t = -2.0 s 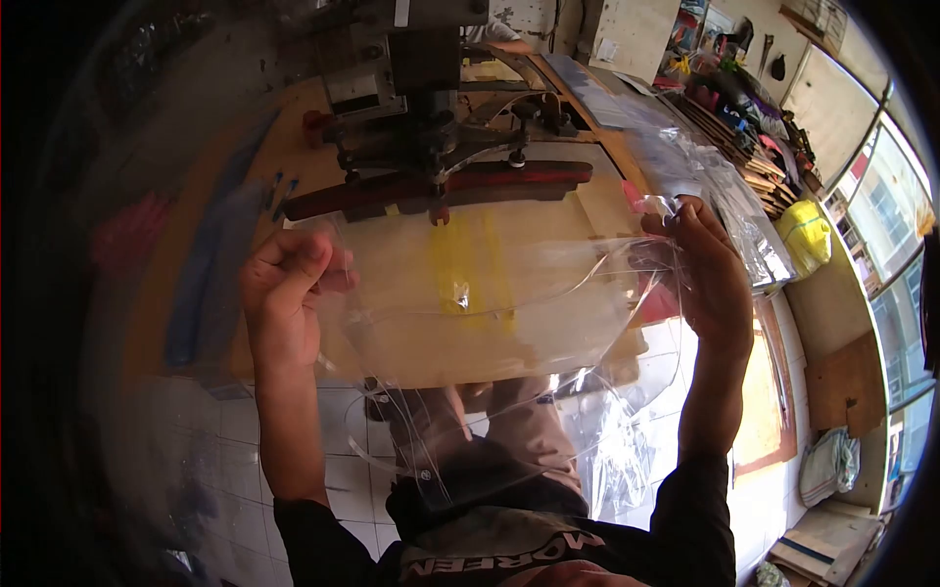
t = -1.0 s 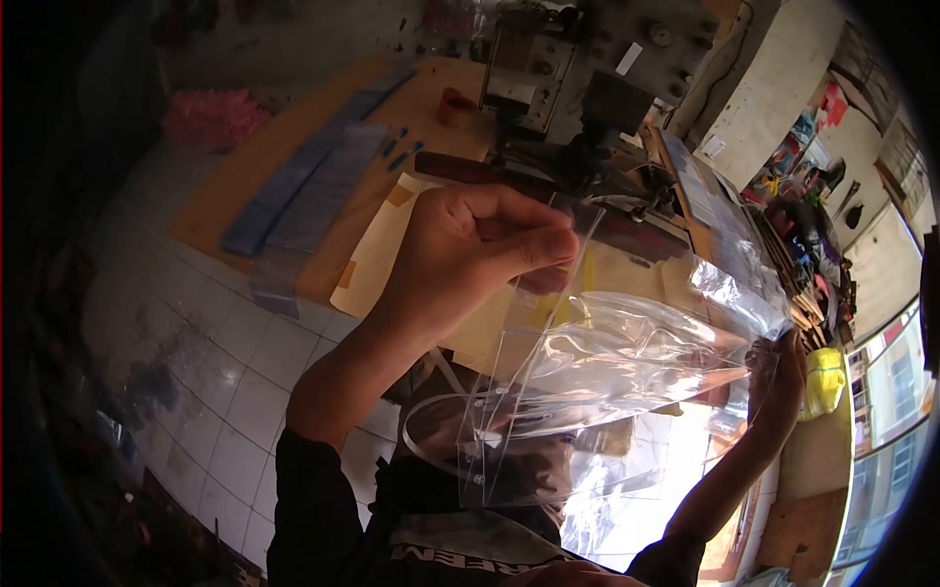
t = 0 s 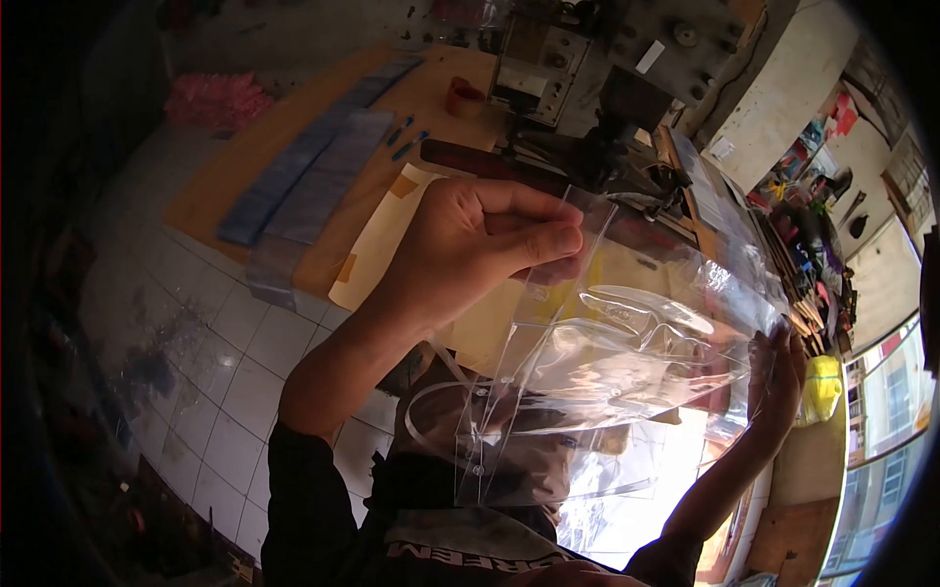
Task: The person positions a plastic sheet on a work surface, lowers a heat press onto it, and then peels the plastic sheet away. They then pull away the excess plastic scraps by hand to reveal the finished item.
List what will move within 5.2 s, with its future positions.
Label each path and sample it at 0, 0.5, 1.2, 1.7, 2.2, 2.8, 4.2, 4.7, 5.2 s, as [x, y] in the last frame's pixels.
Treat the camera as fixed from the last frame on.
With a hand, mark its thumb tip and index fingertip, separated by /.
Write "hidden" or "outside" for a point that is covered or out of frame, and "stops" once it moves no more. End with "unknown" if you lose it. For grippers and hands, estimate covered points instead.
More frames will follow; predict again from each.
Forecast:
clear plastic bag with handles: [617, 364] [615, 363] [603, 347] [602, 348] [601, 350] [601, 347] [623, 387] [601, 384] [594, 378]
left hand: [567, 234]/[576, 212] [560, 239]/[563, 216] [536, 221]/[549, 187] [539, 214]/[558, 187] [539, 213]/[554, 197] [504, 190]/[514, 186] [453, 203]/[456, 194] [432, 203]/[438, 191] [468, 206]/[471, 187]
right hand: [785, 328]/[777, 316] [782, 324]/[769, 303] [773, 320]/[766, 298] [768, 318]/[760, 301] [771, 323]/[763, 305] [763, 312]/[750, 303] [737, 348]/[719, 334] [730, 339]/[717, 322] [739, 339]/[728, 325]

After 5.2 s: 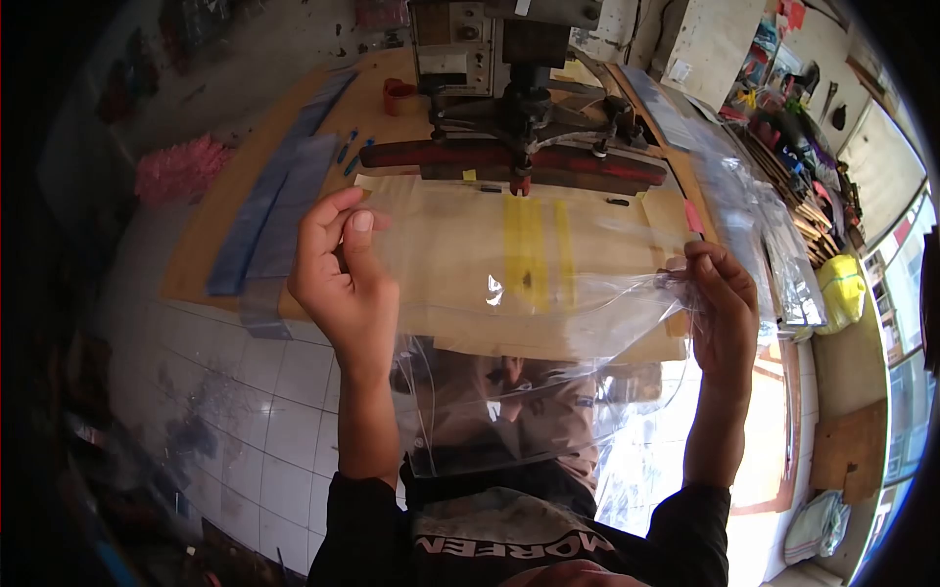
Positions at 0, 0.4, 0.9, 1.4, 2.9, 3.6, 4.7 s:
clear plastic bag with handles: [529, 335] [555, 330] [552, 329] [526, 325] [474, 353] [528, 292] [548, 309]
left hand: [358, 208]/[356, 189] [382, 196]/[382, 178] [383, 190]/[390, 187] [381, 189]/[384, 178] [344, 265]/[349, 231] [406, 152]/[412, 128] [458, 198]/[465, 184]
right hand: [705, 256]/[689, 243] [713, 249]/[689, 243] [714, 242]/[688, 247] [724, 241]/[703, 249] [730, 256]/[721, 288] [702, 180]/[690, 185] [636, 221]/[631, 229]

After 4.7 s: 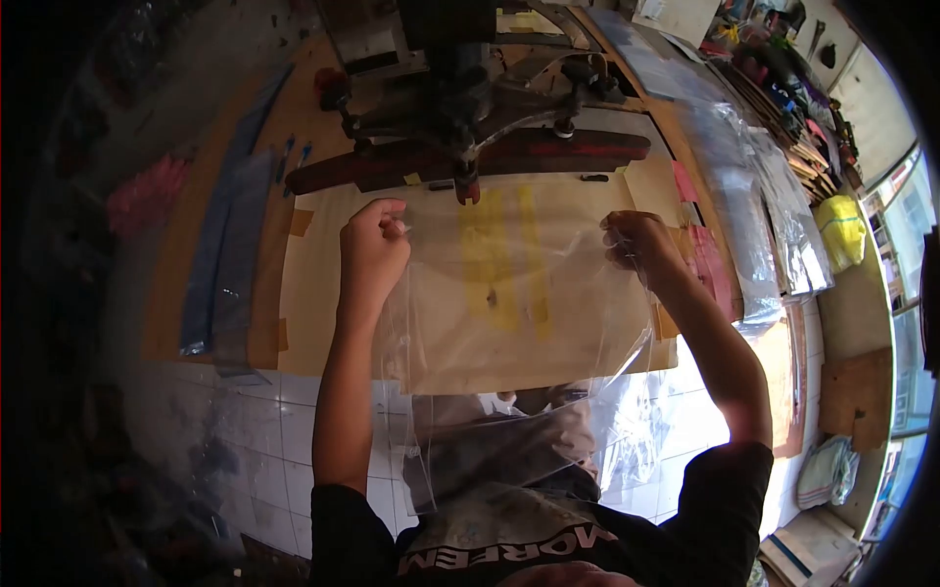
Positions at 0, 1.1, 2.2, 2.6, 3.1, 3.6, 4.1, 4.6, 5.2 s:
clear plastic bag with handles: [514, 338] [520, 292] [532, 291] [530, 290] [530, 296] stops
left hand: [394, 224]/[399, 203] [422, 208]/[422, 204] [435, 200]/[430, 202] [432, 201]/[426, 202] stops
right hand: [614, 213]/[608, 223] [605, 182]/[609, 193] [614, 180]/[614, 188] [610, 181]/[605, 189] [610, 179]/[604, 188] [614, 182]/[605, 188] [610, 183]/[613, 192] stops

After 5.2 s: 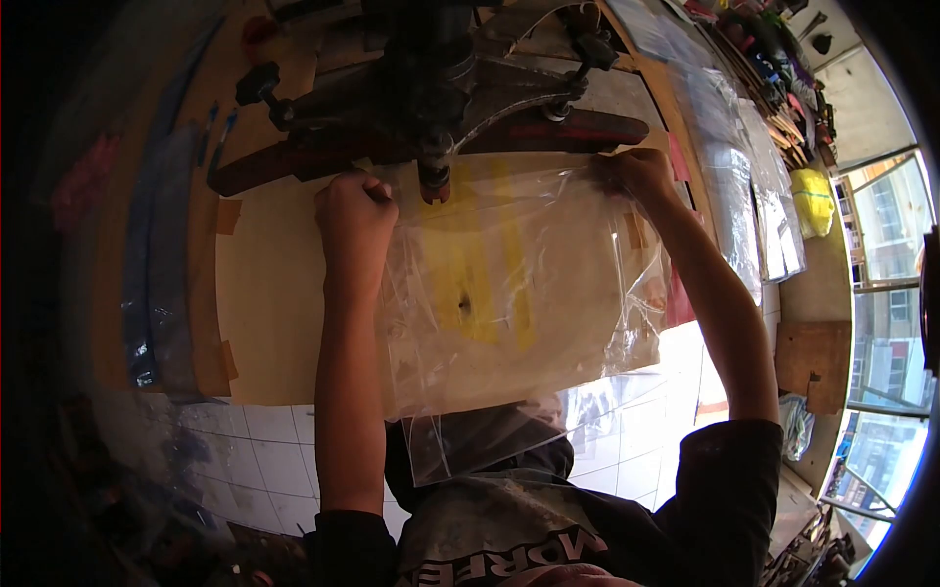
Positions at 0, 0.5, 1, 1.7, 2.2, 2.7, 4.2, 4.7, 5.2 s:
clear plastic bag with handles: [514, 301] [515, 303] [513, 298] [541, 263] [547, 259] [547, 260] stops
left hand: [379, 188]/[381, 190] [381, 189]/[380, 186] [382, 184]/[376, 184] [391, 178]/[374, 153] [399, 176]/[386, 151] [412, 167]/[394, 141] [399, 178]/[371, 149] [402, 181]/[383, 155] [396, 171]/[391, 148]
right hand: [600, 153]/[606, 166] [604, 156]/[608, 169] [628, 166]/[615, 163] stops

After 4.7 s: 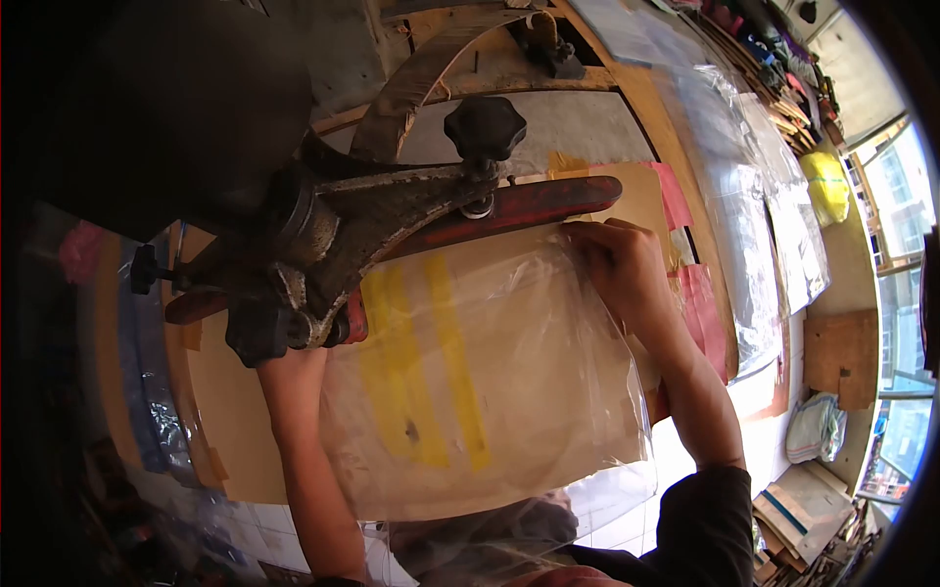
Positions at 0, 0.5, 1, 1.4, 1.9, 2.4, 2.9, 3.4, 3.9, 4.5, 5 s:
left hand: [321, 310]/[298, 282] [309, 305]/[296, 282] [301, 312]/[295, 289] [300, 321]/[296, 294] [308, 329]/[290, 287] [299, 316]/[304, 317] [294, 324]/[299, 321] [297, 320]/[301, 319] [304, 311]/[303, 315] [304, 314]/[304, 318] [298, 317]/[295, 315]

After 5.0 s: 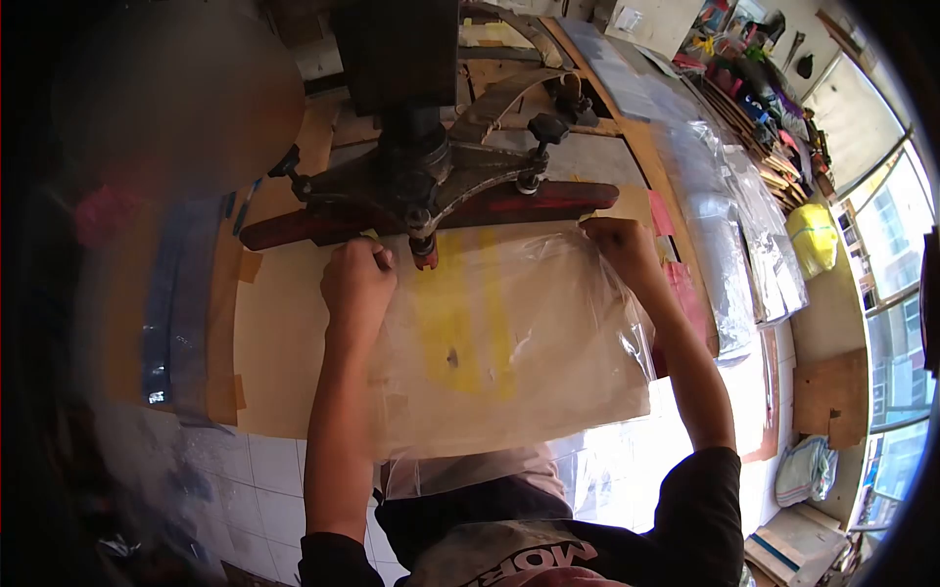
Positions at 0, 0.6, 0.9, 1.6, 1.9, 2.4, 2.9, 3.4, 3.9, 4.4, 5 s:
clear plastic bag with handles: [507, 352] [503, 341] [503, 341] [503, 341] [503, 341] [503, 341] [503, 341] [499, 344] [493, 379] [529, 494] [541, 519]
left hand: [382, 246]/[375, 248] [255, 345]/[258, 338] [245, 351]/[249, 343] [248, 353]/[254, 344] [249, 352]/[255, 345] [249, 352]/[255, 345] [246, 354]/[254, 345] [393, 284]/[368, 263] [390, 294]/[381, 281] [381, 563]/[343, 555] [454, 573]/outside
right hand: [599, 226]/[591, 219] [707, 319]/[708, 311] [713, 327]/[711, 318] [712, 328]/[708, 319] [712, 327]/[707, 319] [712, 327]/[707, 319] [704, 309]/[694, 303] [587, 228]/[600, 246] [609, 285]/[616, 293] [738, 502]/[778, 442] [716, 539]/[744, 459]

